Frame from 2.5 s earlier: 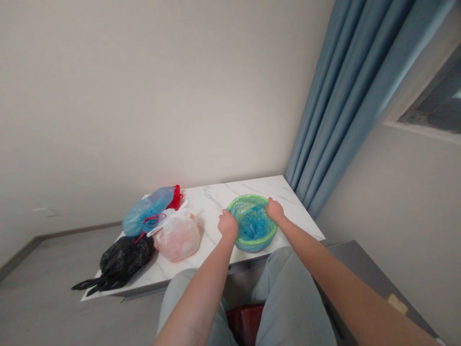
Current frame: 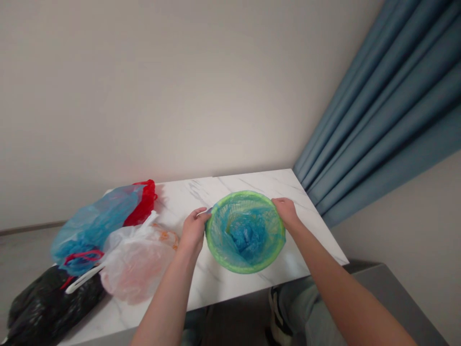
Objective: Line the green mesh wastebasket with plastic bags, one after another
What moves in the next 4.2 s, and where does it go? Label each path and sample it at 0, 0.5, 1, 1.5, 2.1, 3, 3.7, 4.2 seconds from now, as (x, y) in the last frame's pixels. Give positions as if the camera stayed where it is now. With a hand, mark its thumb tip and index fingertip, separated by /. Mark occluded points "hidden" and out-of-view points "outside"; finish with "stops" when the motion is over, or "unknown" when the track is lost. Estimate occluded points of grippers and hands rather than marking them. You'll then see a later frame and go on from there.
blue drawstring plastic bag: (246, 233) (244, 231) (241, 238) (245, 239) (242, 236) (241, 227) stops
left hand: (213, 214)/(207, 209) (209, 215)/(205, 211) (206, 208)/(203, 204) (210, 240)/(211, 242) (206, 225)/(202, 232) (209, 220)/(207, 225) (193, 222)/(197, 224) (220, 248)/(221, 251)
right hand: (271, 200)/(272, 203) (269, 197)/(271, 196) (274, 197)/(274, 201) (266, 192)/(261, 199) (262, 190)/(258, 197) (244, 193)/(239, 192) (258, 187)/(254, 185) (256, 186)/(258, 187)

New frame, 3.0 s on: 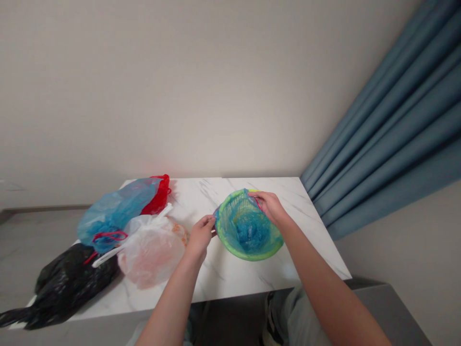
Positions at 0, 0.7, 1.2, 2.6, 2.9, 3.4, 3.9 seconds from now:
blue drawstring plastic bag: (249, 227) (245, 224) (247, 225) (246, 226) (246, 223) (245, 219) (241, 219)
left hand: (220, 217)/(217, 222) (204, 217)/(207, 220) (229, 243)/(228, 247) (225, 251)/(225, 257) (217, 226)/(218, 232) (201, 217)/(199, 215) (206, 215)/(204, 214)
right hand: (254, 195)/(250, 194) (267, 191)/(263, 189) (266, 190)/(267, 192) (268, 195)/(267, 201) (262, 197)/(263, 201) (282, 186)/(286, 189) (277, 185)/(277, 184)

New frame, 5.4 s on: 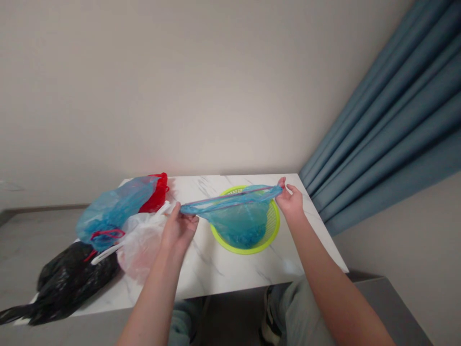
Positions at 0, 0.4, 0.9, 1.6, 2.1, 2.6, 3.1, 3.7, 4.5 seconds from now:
left hand: (185, 202)/(182, 209) (195, 204)/(193, 202) (176, 199)/(177, 206) (178, 206)/(173, 199) (169, 201)/(167, 202) (196, 202)/(195, 206) (200, 209)/(197, 210) (211, 205)/(211, 223) (216, 212)/(217, 217)
right hand: (285, 186)/(285, 179) (283, 185)/(281, 179) (282, 188)/(282, 184) (280, 191)/(283, 189) (277, 190)/(279, 189) (278, 190)/(281, 188) (277, 190)/(281, 188) (233, 209)/(235, 209) (247, 206)/(247, 209)

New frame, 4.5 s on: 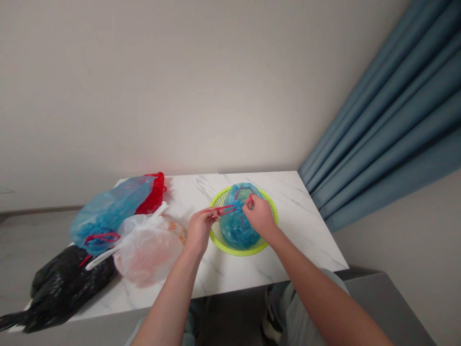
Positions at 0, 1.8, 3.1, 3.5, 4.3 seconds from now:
left hand: (215, 213)/(216, 218) (221, 208)/(225, 221) (224, 205)/(226, 202) (230, 206)/(229, 205) (233, 214)/(236, 208)
right hand: (247, 206)/(247, 208) (245, 193)/(240, 201) (229, 203)/(231, 216) (229, 202)/(234, 215) (236, 205)/(232, 204)

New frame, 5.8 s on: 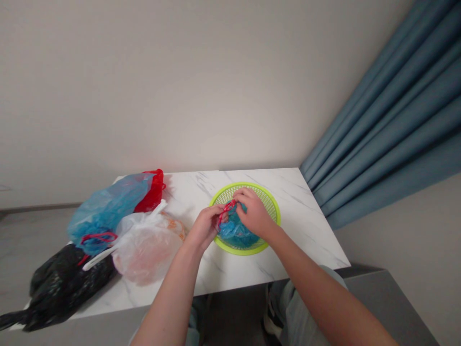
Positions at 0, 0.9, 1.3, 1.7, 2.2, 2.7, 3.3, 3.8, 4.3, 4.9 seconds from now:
green mesh wastebasket: (244, 219) (244, 219) (244, 219) (244, 219) (244, 219) (243, 226) (240, 218) (242, 217) (247, 224) (250, 237)
blue drawstring plastic bag: (238, 225) (241, 217) (241, 219) (240, 222) (242, 224) (200, 167) (158, 202) (206, 206) stops
white plastic bag with orange print: (148, 246) (148, 246) (148, 246) (148, 246) (148, 246) (148, 246) (148, 246) (148, 246) (156, 248) (164, 250)
left hand: (226, 212)/(226, 215) (194, 201)/(190, 199) (201, 198)/(197, 199) (218, 198)/(211, 194) (221, 202)/(216, 194) unknown
right hand: (239, 206)/(231, 207) (268, 181)/(274, 191) (256, 186)/(252, 181) (239, 202)/(235, 191) (246, 204)/(242, 202) (271, 194)/(263, 197) (264, 211)/(264, 202) (272, 210)/(270, 209) (281, 222)/(277, 212) (287, 228)/(282, 222)

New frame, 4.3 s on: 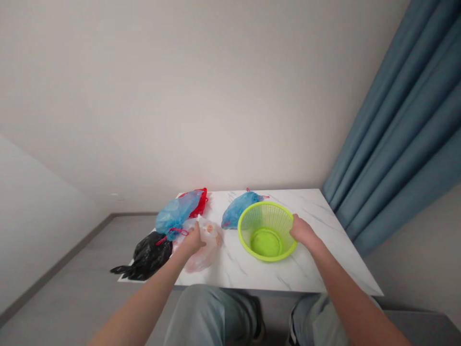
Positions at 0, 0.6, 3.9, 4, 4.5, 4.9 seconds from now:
green mesh wastebasket: (267, 234) (266, 238) (276, 260) (274, 257) (274, 252) (284, 265)
white plastic bag with orange print: (200, 244) (203, 247) hidden hidden (260, 240) (274, 251)

